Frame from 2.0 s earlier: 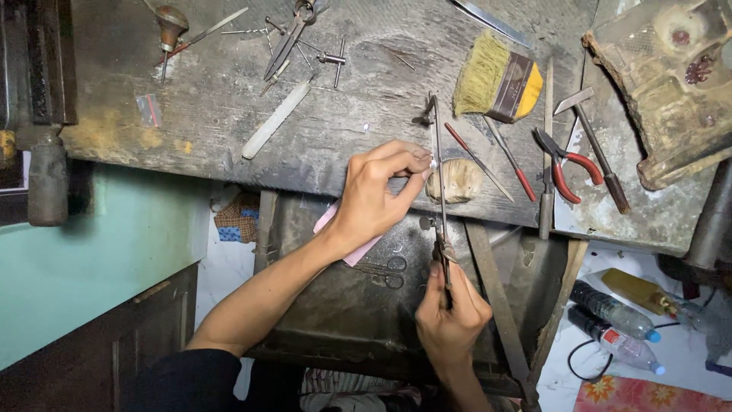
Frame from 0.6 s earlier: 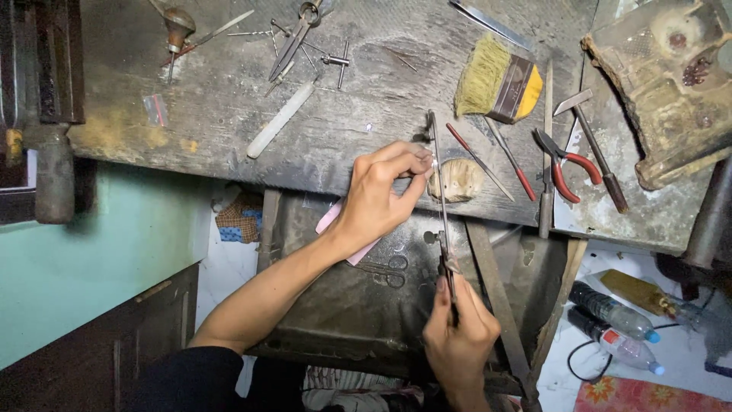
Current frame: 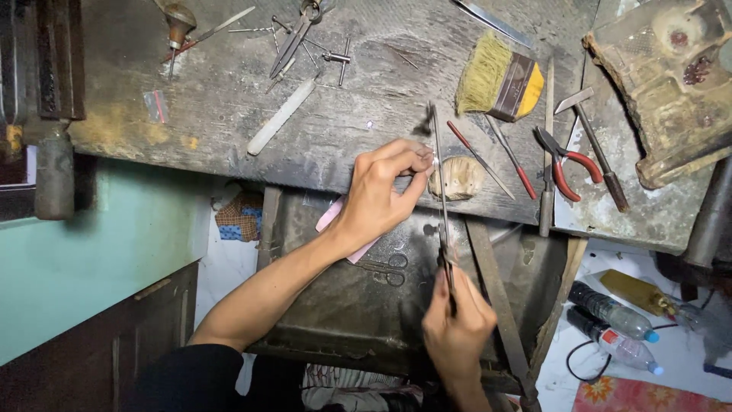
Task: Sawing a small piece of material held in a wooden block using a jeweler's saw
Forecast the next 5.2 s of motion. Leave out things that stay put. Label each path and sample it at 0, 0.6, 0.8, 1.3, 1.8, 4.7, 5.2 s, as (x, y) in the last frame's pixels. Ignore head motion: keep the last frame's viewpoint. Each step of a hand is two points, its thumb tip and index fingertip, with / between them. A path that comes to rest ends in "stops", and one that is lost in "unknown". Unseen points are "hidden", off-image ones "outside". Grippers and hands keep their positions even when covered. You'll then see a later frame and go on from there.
jeweler's saw: (444, 208) (443, 189) (443, 187) (443, 207) (441, 198) (532, 208) (532, 208)
small silver ring: (433, 161) (435, 162) (435, 161) (435, 161) (434, 162) (439, 175) (443, 174)
left hand: (429, 170)/(426, 173) (429, 170)/(425, 173) (431, 169)/(425, 172) (427, 170)/(428, 172) (428, 170)/(426, 173) (435, 184)/(440, 174) (437, 185)/(438, 164)
right hand: (444, 276)/(437, 284) (441, 257)/(443, 238) (440, 256)/(444, 234) (442, 276)/(448, 258) (441, 268)/(448, 241) unknown

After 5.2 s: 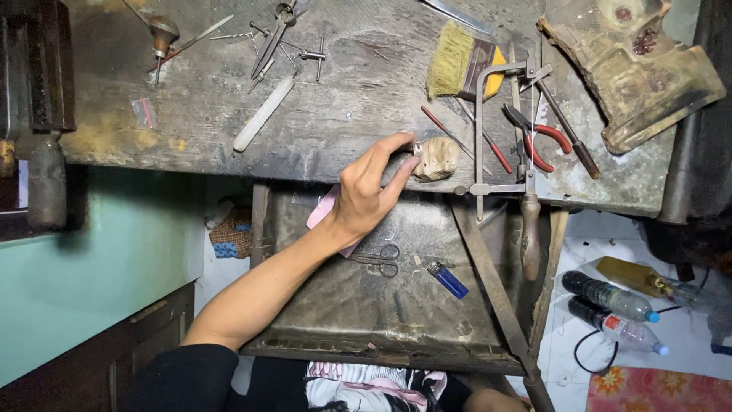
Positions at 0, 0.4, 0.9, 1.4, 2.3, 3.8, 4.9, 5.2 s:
jeweler's saw: (504, 172) (504, 172) (504, 172) (520, 171) (403, 215) (465, 198) (402, 173) (401, 171)
small silver ring: (417, 149) (416, 147) (412, 145) (385, 147) (385, 147) (413, 155) stops
white wax candle: (264, 112) (264, 112) (264, 112) (264, 112) (366, 223) (247, 109) stops
left hand: (413, 161)/(412, 140) (412, 159)/(407, 137) (407, 156)/(401, 132) (352, 150)/(345, 139) (362, 225)/(375, 216) (414, 160)/(413, 150) (408, 159)/(411, 153) (408, 159)/(409, 156)

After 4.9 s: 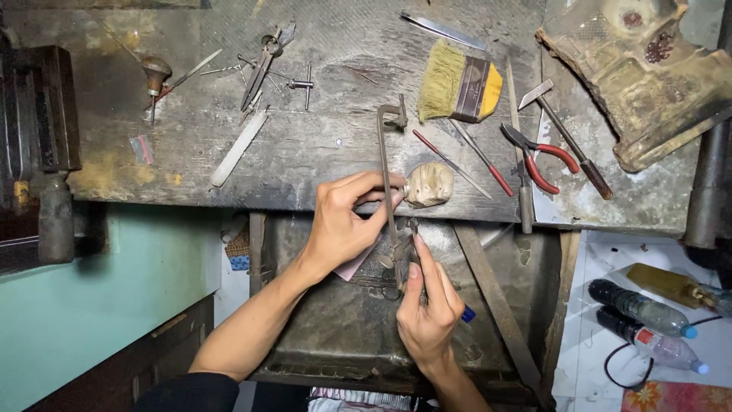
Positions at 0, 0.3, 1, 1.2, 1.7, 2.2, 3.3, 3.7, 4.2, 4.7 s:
jeweler's saw: (393, 208) (393, 206) (394, 227) (395, 220) (390, 214) (392, 226) (423, 205) (410, 207) (398, 222) (390, 221)
left hand: (400, 193)/(403, 186) (400, 192)/(402, 188) (399, 192)/(398, 195) (397, 192)/(396, 198) (399, 195)/(405, 187) (396, 193)/(401, 189) (398, 193)/(402, 191) (397, 193)/(401, 194) (392, 194)/(390, 198) (399, 195)/(402, 186)
right hand: (417, 267)/(420, 241) (415, 265)/(418, 240) (406, 286)/(412, 260) (408, 283)/(415, 256) (407, 278)/(413, 250) (403, 288)/(410, 259) (414, 268)/(407, 266) (409, 271)/(418, 243) (410, 282)/(415, 253) (404, 280)/(412, 250)

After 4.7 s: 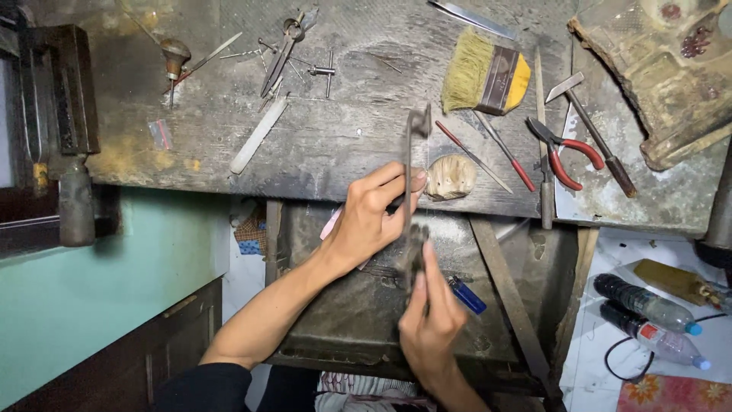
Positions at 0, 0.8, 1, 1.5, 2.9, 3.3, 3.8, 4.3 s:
jeweler's saw: (411, 214) (408, 211) (413, 222) (502, 224) (420, 199) (427, 200) (428, 197) (442, 193)
left hand: (421, 188)/(424, 180) (419, 189)/(422, 179) (417, 189)/(422, 182) (408, 182)/(430, 176) (432, 189)/(435, 181) (431, 189)/(422, 194) (427, 184)/(420, 194) (429, 187)/(427, 184)
right hand: (423, 273)/(432, 244) (421, 273)/(430, 243) (428, 287)/(437, 259) (457, 295)/(474, 257) (442, 251)/(448, 228) (449, 253)/(454, 230) (447, 252)/(451, 226) (449, 247)/(450, 222)

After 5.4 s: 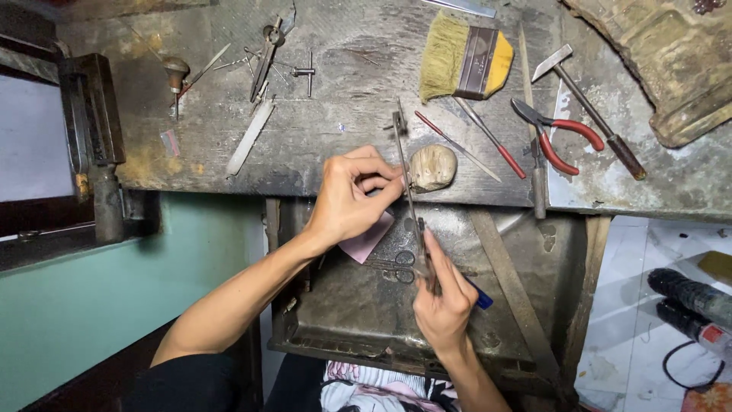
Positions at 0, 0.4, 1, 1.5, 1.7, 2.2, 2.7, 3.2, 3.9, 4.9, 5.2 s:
jeweler's saw: (412, 208) (409, 200) (408, 213) (417, 206) (414, 193) (408, 217) (404, 195) (402, 198) (398, 192) (396, 202) (392, 196)

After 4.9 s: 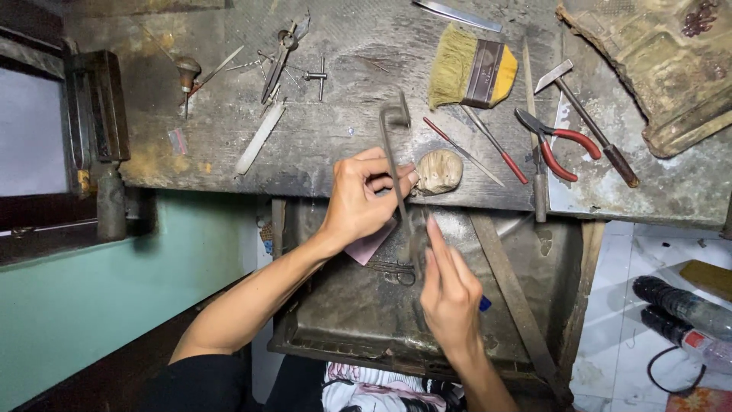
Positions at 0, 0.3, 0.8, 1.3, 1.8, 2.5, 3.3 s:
jeweler's saw: (404, 203) (400, 197) (399, 207) (400, 218) (399, 196) (398, 207) (401, 210)

